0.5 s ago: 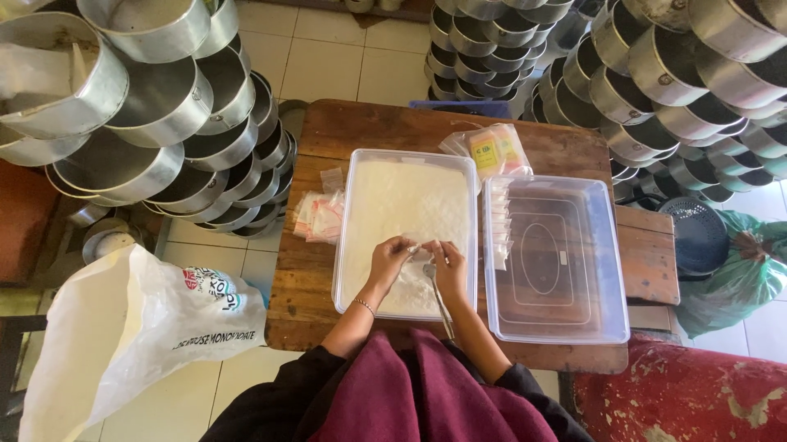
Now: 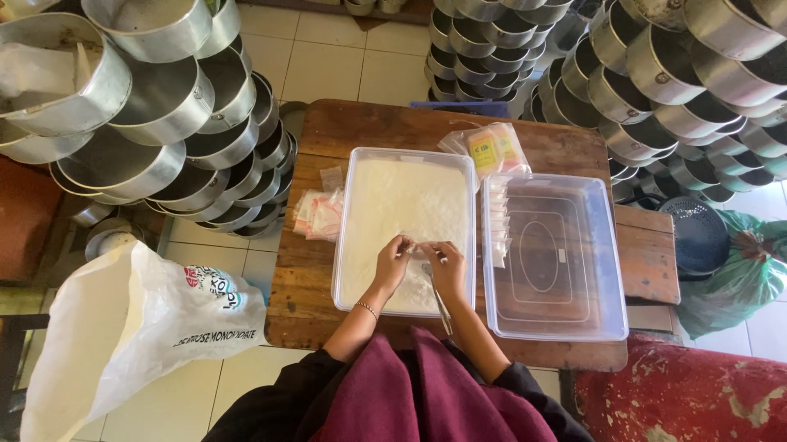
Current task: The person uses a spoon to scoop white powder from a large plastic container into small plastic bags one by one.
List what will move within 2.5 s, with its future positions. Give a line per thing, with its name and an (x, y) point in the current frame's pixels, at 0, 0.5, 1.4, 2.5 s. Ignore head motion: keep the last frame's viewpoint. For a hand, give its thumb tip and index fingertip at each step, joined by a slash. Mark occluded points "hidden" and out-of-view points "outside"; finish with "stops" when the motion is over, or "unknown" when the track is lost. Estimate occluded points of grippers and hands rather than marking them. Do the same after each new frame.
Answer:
small clear plastic bag of white powder: (418, 252) (420, 254) (505, 266) (508, 259)
left hand: (416, 246)/(415, 246) (411, 246)/(409, 243) (493, 257)/(494, 254) (497, 241)/(500, 232)
right hand: (421, 246)/(423, 247) (435, 245)/(427, 250) (520, 265)/(521, 264) (514, 253)/(525, 248)

